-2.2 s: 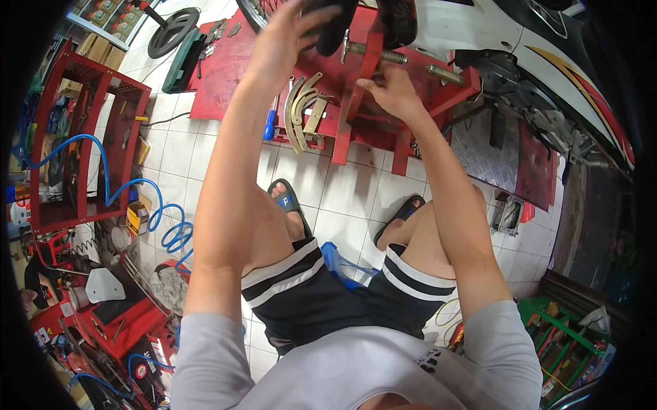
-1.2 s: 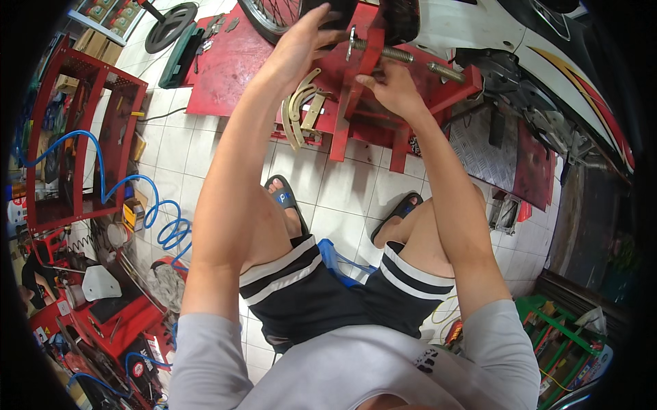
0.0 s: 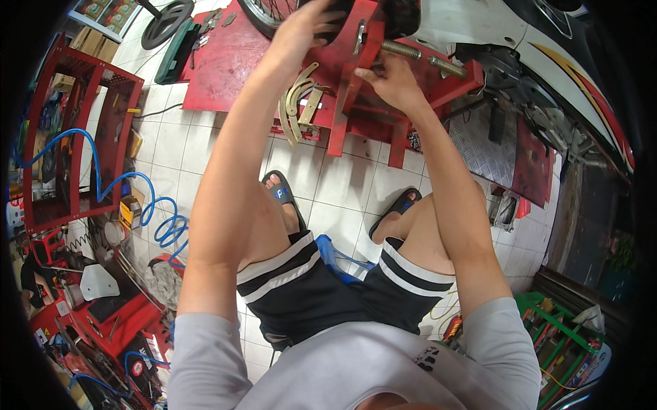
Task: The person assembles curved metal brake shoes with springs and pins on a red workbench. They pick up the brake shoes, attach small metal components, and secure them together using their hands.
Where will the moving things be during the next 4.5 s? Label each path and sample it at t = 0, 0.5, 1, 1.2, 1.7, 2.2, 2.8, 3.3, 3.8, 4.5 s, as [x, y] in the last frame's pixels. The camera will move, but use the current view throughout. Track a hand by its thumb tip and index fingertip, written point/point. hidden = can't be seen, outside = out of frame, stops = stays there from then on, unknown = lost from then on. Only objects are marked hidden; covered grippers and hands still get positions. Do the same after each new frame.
left hand: outside/[335, 7] outside [356, 23]/[353, 23] [366, 34]/[358, 26] [366, 44]/[358, 22] [354, 52]/[354, 13] [361, 49]/[370, 14] [365, 51]/[370, 12] [349, 62]/[344, 37] [287, 145]/[277, 131]
right hand: [355, 70]/[360, 56] [356, 69]/[361, 56] [355, 70]/[359, 55] [356, 69]/[361, 52] [355, 70]/[361, 51] [359, 78]/[363, 49] [441, 146]/[447, 142] [438, 143]/[444, 142] [438, 148]/[449, 139] [436, 188]/[436, 172]

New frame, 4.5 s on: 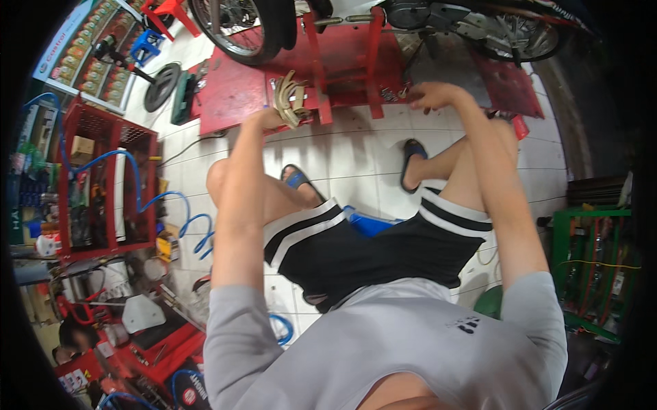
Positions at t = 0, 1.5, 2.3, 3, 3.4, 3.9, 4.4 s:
short slotted curved brass plate: [286, 100] [275, 95] [383, 95] [382, 87] [380, 91] [393, 74] [376, 92]
long curved brass arm: [279, 102] [279, 102] [272, 115] [269, 108] [270, 105] [283, 129] [294, 112]
long curved brass arm: [287, 82] [287, 82] [287, 82] [287, 82] [287, 82] [287, 82] [282, 126]
left hand: [290, 125]/[280, 122] [260, 89]/[260, 88] [282, 102]/[269, 100] [277, 101]/[272, 103] [270, 83]/[283, 87] [295, 101]/[292, 104] [291, 98]/[286, 101]
right hand: [411, 108]/[408, 101] [387, 101]/[382, 91] [369, 81]/[362, 91] [372, 76]/[371, 82] [371, 81]/[369, 86] [379, 68]/[380, 75] [378, 92]/[376, 93]

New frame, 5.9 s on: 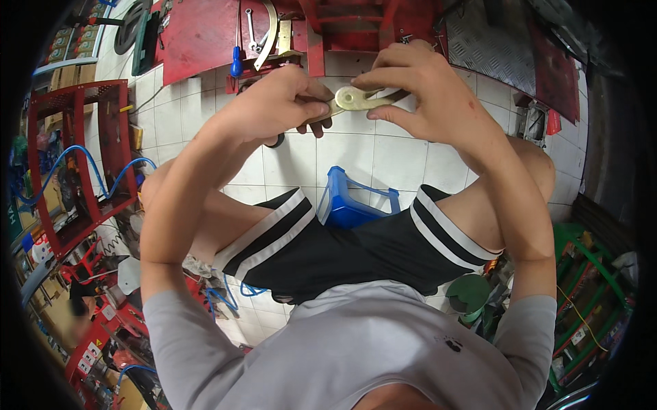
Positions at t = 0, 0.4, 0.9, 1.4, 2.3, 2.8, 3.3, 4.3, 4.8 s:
short slotted curved brass plate: [382, 98] [389, 96] [392, 92] [367, 92] [374, 184] [374, 185] [375, 182] [376, 179] [375, 176]
long curved brass arm: [331, 106] [324, 86] [354, 70] [387, 53] [281, 172] [280, 179] [281, 178] [284, 172] [282, 170]
left hand: [326, 110]/[332, 112] [342, 99]/[351, 97] [358, 84]/[358, 95] [339, 86]/[338, 97] [345, 181]/[339, 183] [345, 184]/[339, 188] [344, 183]/[340, 186] [343, 180]/[340, 180] [345, 177]/[338, 180]
right hand: [377, 113]/[366, 83] [388, 112]/[375, 81] [394, 107]/[380, 74] [383, 117]/[370, 83] [416, 49]/[416, 45] [405, 45]/[397, 35] [416, 30]/[415, 24] [415, 41]/[415, 34] [408, 37]/[409, 28]

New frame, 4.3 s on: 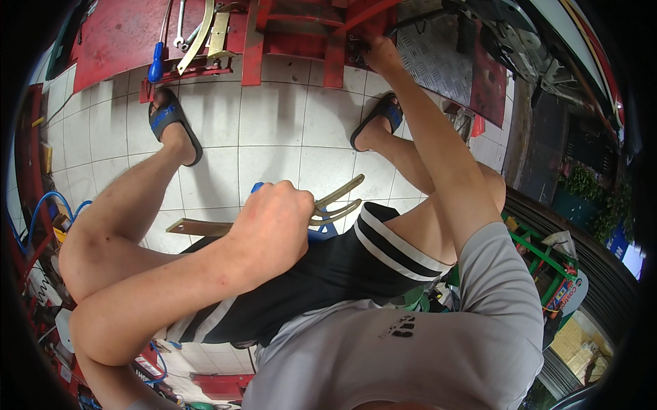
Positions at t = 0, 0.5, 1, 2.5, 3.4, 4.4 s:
short slotted curved brass plate: [334, 214] [333, 212] [334, 212] [363, 147] [372, 148] [350, 138]
long curved brass arm: [238, 229] [236, 228] [238, 227] [330, 136] [325, 153] [316, 149]
left hand: [297, 218]/[292, 218] [299, 215]/[290, 219] [289, 222]/[291, 216] [331, 130]/[325, 141] [347, 134]/[343, 148] [338, 127]/[335, 136]
right hand: [360, 48]/[360, 40] [355, 43]/[356, 34] [355, 53]/[347, 47] [359, 128]/[354, 112] [361, 122]/[357, 104] [345, 130]/[342, 119]

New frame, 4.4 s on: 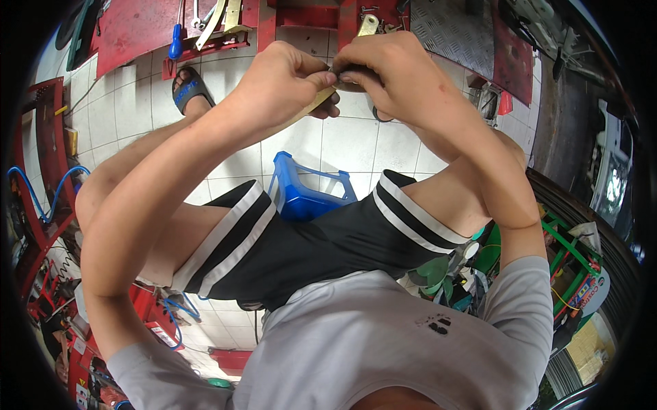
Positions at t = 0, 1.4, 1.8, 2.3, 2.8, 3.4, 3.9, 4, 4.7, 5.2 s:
short slotted curved brass plate: [354, 87] [395, 25] [397, 25] [398, 26] [398, 22] [387, 26] [380, 25] [379, 20] outside outside
long curved brass arm: [321, 98] [312, 99] [313, 100] [314, 98] [314, 96] [308, 95] [304, 92] [304, 93] [328, 25] outside
small steel nut: [338, 77] [336, 67] [334, 68] [337, 65] [338, 66] [327, 65] [325, 60] [324, 66] outside outside
left hand: [340, 77]/[342, 88] [342, 71]/[345, 80] [343, 74]/[345, 83] [343, 69]/[345, 80] [341, 69]/[343, 80] [329, 71]/[335, 80] [321, 67]/[336, 72] [321, 74]/[335, 79] outside outside
right hand: [347, 79]/[344, 69] [347, 74]/[344, 55] [349, 74]/[341, 56] [347, 74]/[346, 56] [349, 76]/[340, 53] [349, 69]/[335, 64] [346, 61]/[335, 56] [347, 67]/[336, 62] outside outside

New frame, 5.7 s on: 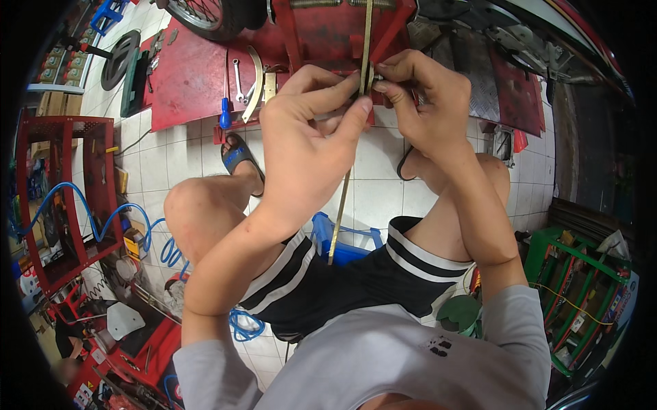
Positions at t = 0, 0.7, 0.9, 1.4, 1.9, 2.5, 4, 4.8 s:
short slotted curved brass plate: [370, 72] [376, 64] [381, 70] [397, 80] [399, 83] [380, 62] [361, 59] [361, 57]
long curved brass arm: [362, 90] [369, 87] [374, 88] [385, 88] [386, 93] [367, 94] [352, 84] [352, 82]
small steel nut: [377, 79] [383, 82] [388, 84] [405, 85] [407, 85] [388, 81] [367, 71] [364, 73]
left hand: [367, 102]/[367, 79] [372, 104]/[372, 83] [374, 102]/[376, 80] [382, 108]/[382, 73] [387, 104]/[383, 76] [376, 90]/[366, 77] [358, 87]/[353, 74] [358, 92]/[352, 64]
right hand: [379, 82]/[386, 74] [386, 92]/[393, 86] [388, 89]/[399, 82] [400, 90]/[410, 88] [399, 89]/[406, 96] [386, 84]/[394, 70] [371, 78]/[377, 75] [369, 76]/[376, 83]

